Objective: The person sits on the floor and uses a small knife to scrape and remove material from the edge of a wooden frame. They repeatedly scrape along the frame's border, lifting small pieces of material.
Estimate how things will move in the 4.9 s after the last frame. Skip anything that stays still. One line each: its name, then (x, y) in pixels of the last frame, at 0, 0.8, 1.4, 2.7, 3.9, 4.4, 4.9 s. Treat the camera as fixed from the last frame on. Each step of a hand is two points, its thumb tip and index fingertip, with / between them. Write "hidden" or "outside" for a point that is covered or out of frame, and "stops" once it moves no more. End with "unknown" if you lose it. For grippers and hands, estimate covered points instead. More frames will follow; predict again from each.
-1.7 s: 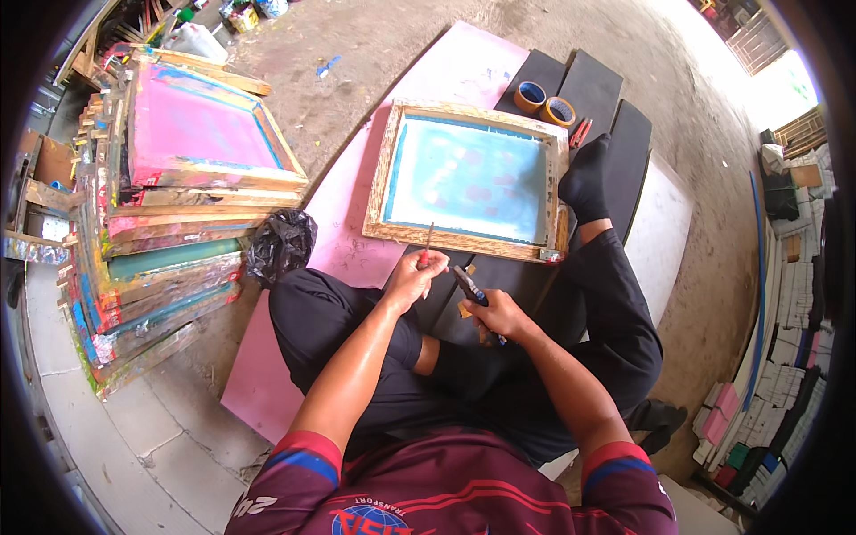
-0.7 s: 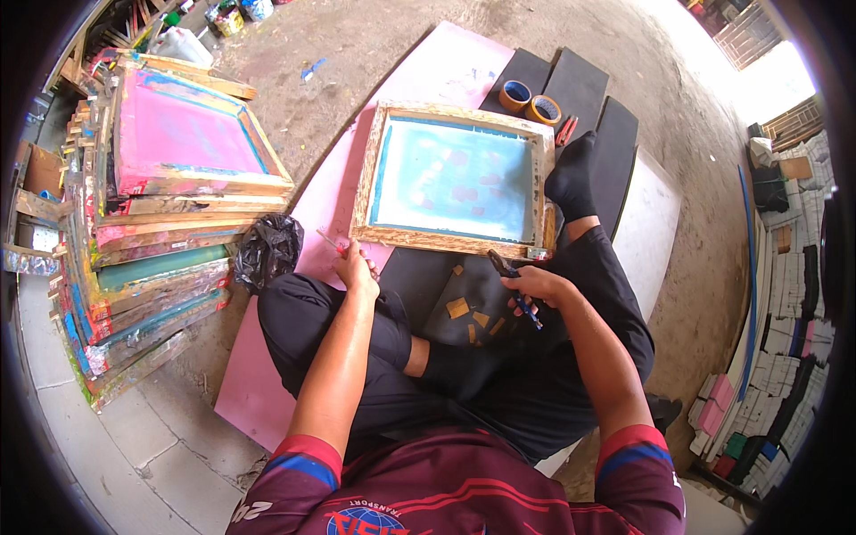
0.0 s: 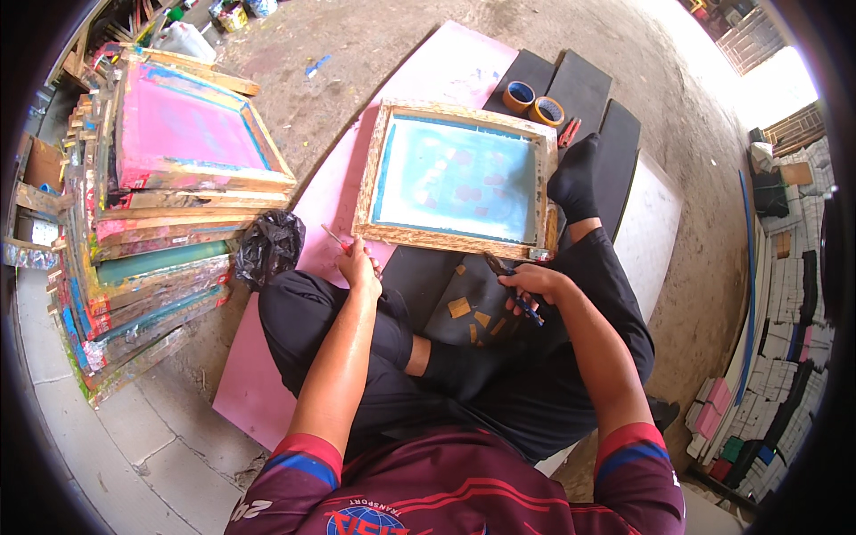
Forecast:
black-handled pliers: (515, 286) (505, 280) (451, 291) (505, 284) (500, 280) (491, 287) (447, 298)
small red-handled screwdriver: (345, 247) (326, 256) (398, 254) (335, 249) (351, 239) (347, 239) (408, 253)
left hand: (360, 237)/(363, 247) (330, 237)/(341, 252) (418, 263)/(423, 267) (344, 235)/(347, 232) (365, 232)/(365, 236) (362, 230)/(362, 238) (425, 257)/(424, 256)
right hand: (501, 279)/(507, 292) (498, 280)/(512, 275) (439, 297)/(451, 290) (492, 281)/(504, 297) (496, 282)/(500, 290) (479, 282)/(483, 291) (434, 307)/(432, 302)

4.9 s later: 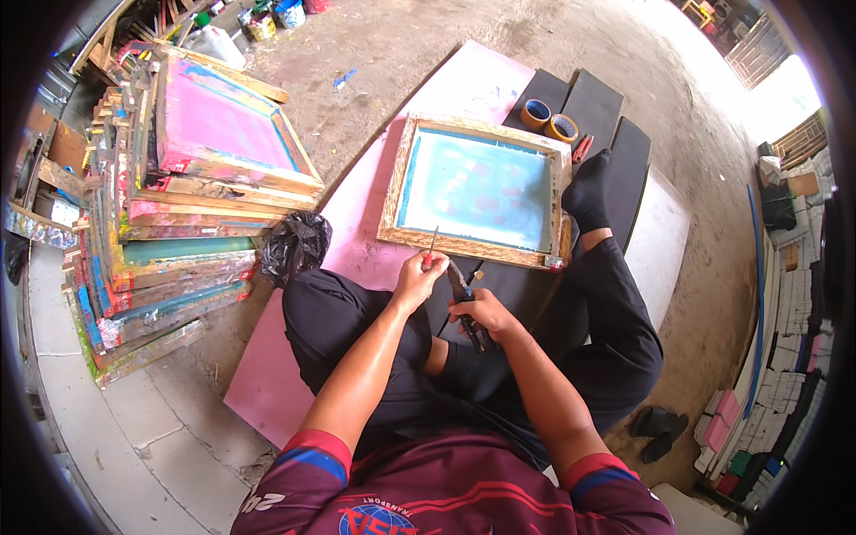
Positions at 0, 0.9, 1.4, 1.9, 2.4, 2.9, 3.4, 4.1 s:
black-handled pliers: (465, 301) (530, 289) (537, 281) (524, 287) (472, 296) (494, 295) (509, 291) (506, 293)
small red-handled screwdriver: (429, 257) (356, 254) (358, 252) (365, 248) (427, 256) (368, 249) (353, 254) (356, 251)
left hand: (446, 261)/(445, 260) (363, 240)/(373, 251) (364, 239)/(375, 250) (381, 237)/(384, 248) (444, 260)/(445, 265) (385, 245)/(385, 253) (361, 240)/(371, 252) (366, 238)/(375, 249)
right hand: (453, 308)/(450, 304) (523, 290)/(523, 289) (525, 280)/(531, 286) (514, 288)/(525, 291) (462, 301)/(474, 308) (486, 290)/(487, 304) (498, 287)/(502, 298) (497, 287)/(496, 297)

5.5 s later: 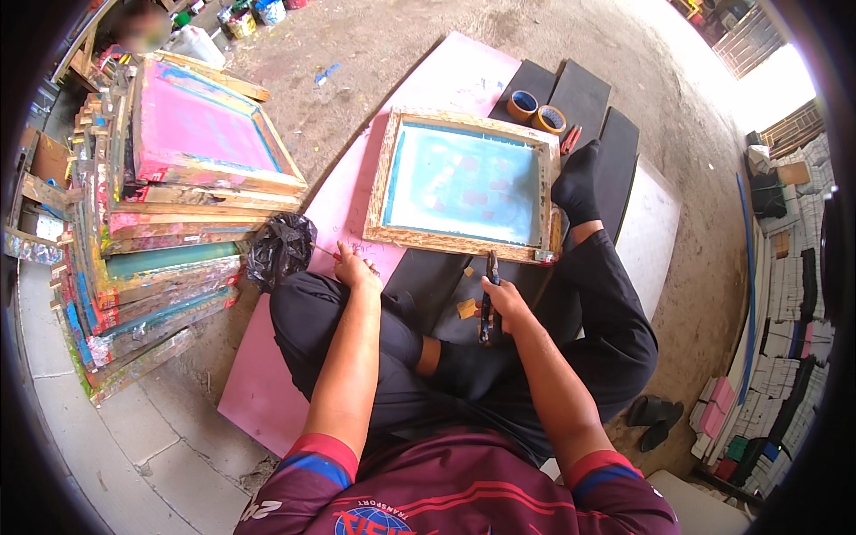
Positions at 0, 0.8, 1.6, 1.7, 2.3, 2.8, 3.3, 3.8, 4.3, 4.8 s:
black-handled pliers: (491, 289) (488, 288) (444, 296) (445, 295) (506, 285) (514, 281) (501, 284) (453, 298) (498, 287) (514, 280)
small red-handled screwdriver: (336, 257) (338, 252) (408, 250) (408, 249) (345, 254) (337, 257) (342, 252) (413, 255) (348, 252) (348, 251)
left hand: (340, 239)/(353, 250) (342, 239)/(355, 246) (427, 254)/(424, 258) (426, 251)/(423, 256) (353, 238)/(361, 252) (345, 241)/(355, 254) (354, 234)/(360, 253) (431, 261)/(431, 265) (363, 240)/(368, 247) (362, 241)/(366, 247)
right hand: (481, 277)/(482, 286) (476, 282)/(479, 290) (435, 291)/(430, 298) (436, 290)/(431, 296) (496, 275)/(497, 286) (500, 273)/(507, 289) (487, 280)/(496, 292) (441, 300)/(453, 317) (496, 278)/(485, 285) (507, 268)/(498, 284)

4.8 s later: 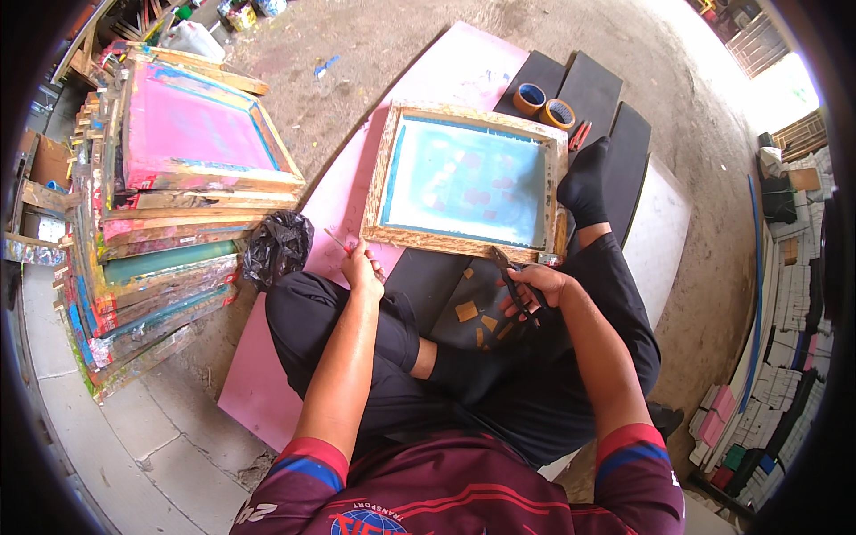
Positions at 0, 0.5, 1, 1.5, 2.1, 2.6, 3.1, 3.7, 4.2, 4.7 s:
black-handled pliers: (516, 282) (505, 285) (466, 297) (468, 298) (511, 282) (510, 279) (469, 297) (457, 302) (523, 279) (525, 271)
small red-handled screwdriver: (346, 249) (334, 258) (402, 252) (383, 246) (347, 247) (332, 255) (397, 251) (407, 251) (341, 252) (339, 252)
left hand: (361, 239)/(366, 245) (344, 241)/(352, 254) (424, 253)/(424, 258) (402, 241)/(402, 249) (362, 236)/(365, 248) (339, 236)/(351, 253) (419, 250)/(418, 256) (424, 251)/(421, 260) (350, 237)/(359, 248) (346, 237)/(356, 248)
right hand: (509, 270)/(500, 286) (491, 280)/(498, 299) (452, 299)/(464, 314) (459, 298)/(460, 303) (499, 272)/(502, 286) (493, 275)/(504, 293) (454, 304)/(465, 312) (449, 311)/(447, 307) (517, 274)/(517, 280) (516, 267)/(518, 278)

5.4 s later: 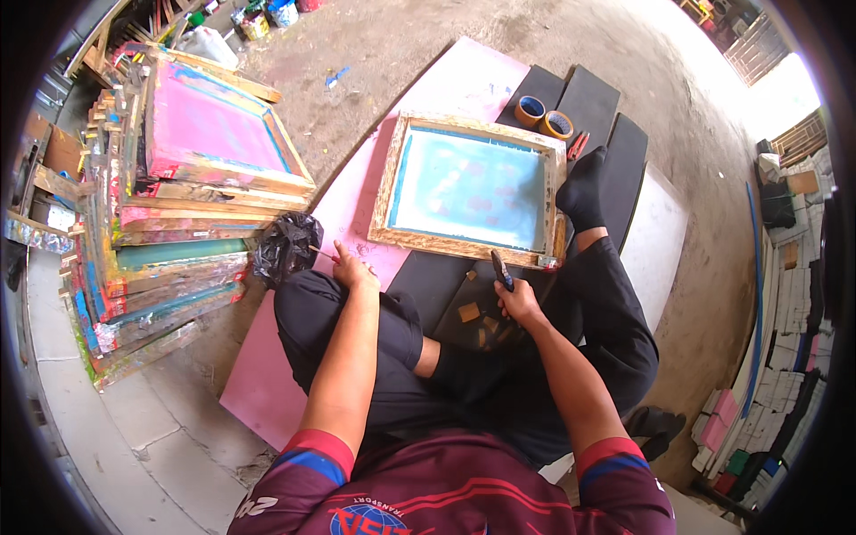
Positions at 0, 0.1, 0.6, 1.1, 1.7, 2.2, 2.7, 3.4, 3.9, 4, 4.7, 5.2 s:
black-handled pliers: (507, 284) (499, 290) (452, 292) (491, 292) (507, 286) (507, 282) (513, 272) (450, 286) (481, 292) (491, 290) (495, 284) (488, 289)
small red-handled screwdriver: (333, 258) (336, 255) (405, 249) (346, 251) (343, 253) (343, 251) (350, 247) (405, 248) (363, 245) (348, 249) (357, 242) (356, 243)
left hand: (339, 239)/(352, 255) (347, 236)/(356, 253) (424, 255)/(427, 258) (363, 236)/(366, 247) (354, 238)/(360, 248) (347, 234)/(359, 249) (357, 233)/(364, 249) (423, 251)/(422, 255) (374, 229)/(377, 246) (357, 231)/(367, 249) (357, 229)/(372, 246) (366, 231)/(374, 249)
right hand: (496, 284)/(502, 294) (489, 291)/(494, 300) (439, 297)/(447, 307) (484, 286)/(486, 299) (495, 279)/(500, 292) (498, 283)/(511, 281) (508, 274)/(522, 271) (442, 293)/(453, 289) (469, 287)/(470, 299) (481, 285)/(481, 298) (483, 281)/(485, 297) (479, 280)/(476, 292)

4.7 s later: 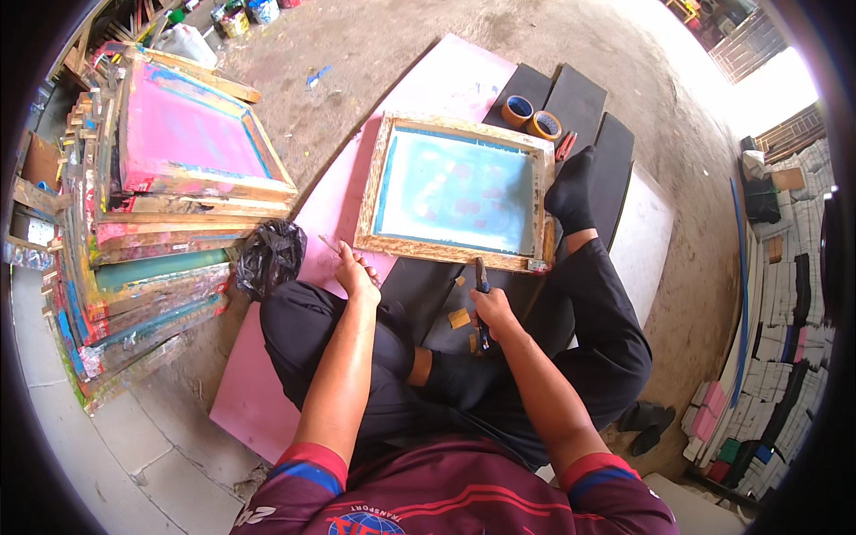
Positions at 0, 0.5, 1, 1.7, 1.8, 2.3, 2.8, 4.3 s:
black-handled pliers: (483, 292) (476, 298) (433, 304) (487, 297) (486, 296) (483, 294) (479, 297) (505, 289)
small red-handled screwdriver: (340, 254) (339, 256) (396, 262) (329, 261) (329, 261) (339, 255) (339, 255) (322, 267)
left hand: (339, 240)/(356, 257) (349, 243)/(358, 261) (414, 263)/(412, 267) (337, 243)/(348, 261) (337, 243)/(349, 261) (345, 242)/(355, 257) (351, 243)/(357, 255) (330, 251)/(337, 262)
right hand: (471, 290)/(473, 306) (467, 289)/(464, 301) (427, 316)/(419, 310) (476, 299)/(477, 300) (475, 298)/(479, 291) (471, 300)/(483, 288) (471, 295)/(469, 304) (497, 282)/(499, 296)

